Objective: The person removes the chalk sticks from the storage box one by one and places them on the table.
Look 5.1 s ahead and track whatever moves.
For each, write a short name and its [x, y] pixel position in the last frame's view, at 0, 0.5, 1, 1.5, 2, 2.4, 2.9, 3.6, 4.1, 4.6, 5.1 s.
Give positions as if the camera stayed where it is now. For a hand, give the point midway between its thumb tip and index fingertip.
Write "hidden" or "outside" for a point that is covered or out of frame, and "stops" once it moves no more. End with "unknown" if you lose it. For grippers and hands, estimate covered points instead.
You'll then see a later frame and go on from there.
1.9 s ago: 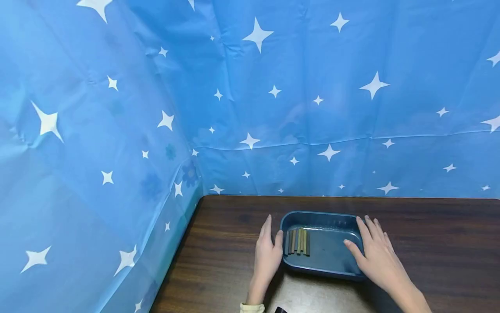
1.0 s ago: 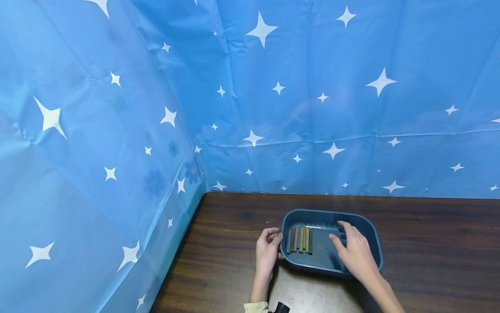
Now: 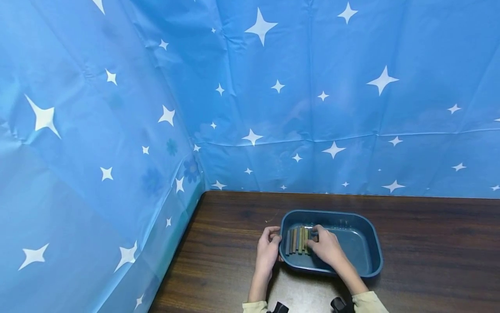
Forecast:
dark gray chalk stick: [309, 242] [308, 244] [307, 248] [308, 248] [310, 246] [317, 243] [335, 232] [362, 229] [382, 235] [399, 244] [408, 252]
right hand: [299, 230] [297, 233] [297, 233] [297, 232] [299, 227] [306, 223] [324, 217] [349, 214] [368, 221] [379, 230] [392, 239]

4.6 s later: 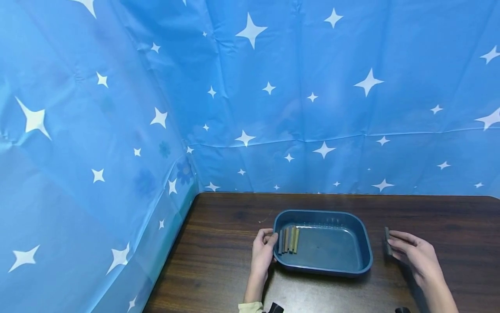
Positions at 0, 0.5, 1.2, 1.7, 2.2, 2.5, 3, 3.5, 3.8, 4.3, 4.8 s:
dark gray chalk stick: [388, 241] [397, 249] [399, 252] stops
right hand: [369, 228] [382, 237] [385, 241] [390, 227] [375, 218] [362, 218] [335, 218] [314, 223] [304, 223] [291, 226] [289, 222]

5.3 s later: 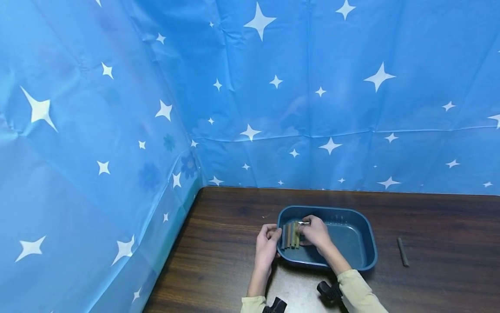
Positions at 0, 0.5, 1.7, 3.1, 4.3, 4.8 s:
yellow-green chalk stick: [298, 237] [294, 234] [293, 235] [324, 223] [373, 223] [393, 227]
brown chalk stick: [294, 235] [291, 231] [292, 231] [313, 241] stops
right hand: [291, 219] [286, 223] [286, 220] [315, 211] [360, 210] [377, 214]

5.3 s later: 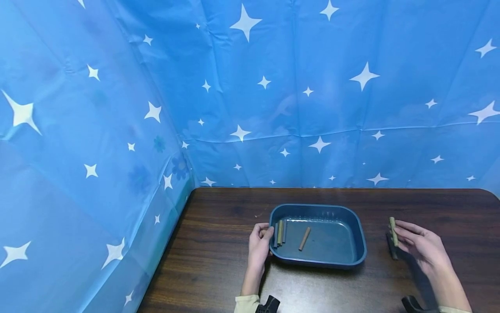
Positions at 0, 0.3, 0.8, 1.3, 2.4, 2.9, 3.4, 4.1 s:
yellow-green chalk stick: [394, 231] [399, 240] [398, 246] stops
right hand: [378, 219] [381, 226] [384, 230] [384, 230] [370, 214] [360, 216] [350, 216] [332, 216]

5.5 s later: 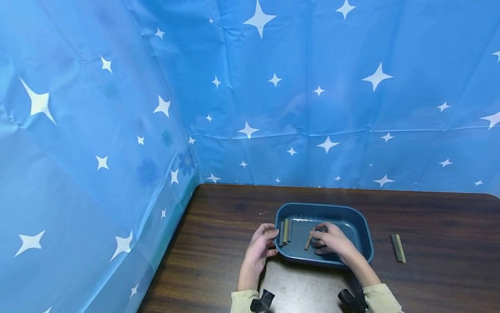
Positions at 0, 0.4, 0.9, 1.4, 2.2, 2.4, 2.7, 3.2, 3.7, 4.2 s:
brown chalk stick: [309, 238] [298, 235] [292, 232] [291, 230] [291, 229] [293, 228] [295, 226] [316, 216] [350, 215] [376, 221]
right hand: [303, 225] [293, 224] [286, 222] [280, 222] [281, 218] [283, 217] [286, 215] [305, 204] [338, 202] [362, 208]

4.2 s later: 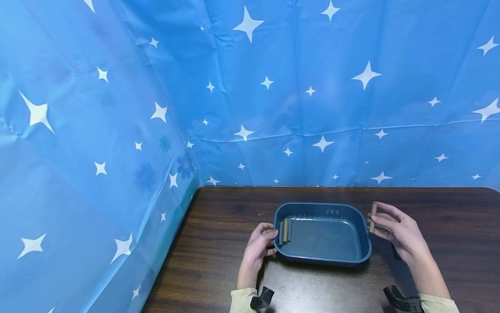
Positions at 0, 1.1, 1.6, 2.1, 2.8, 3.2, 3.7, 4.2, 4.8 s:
brown chalk stick: [373, 217] [409, 236] [407, 246] [403, 245] stops
right hand: [358, 205] [390, 224] [392, 233] [389, 232] [399, 221] [386, 213] [369, 209] [345, 208] [317, 213]

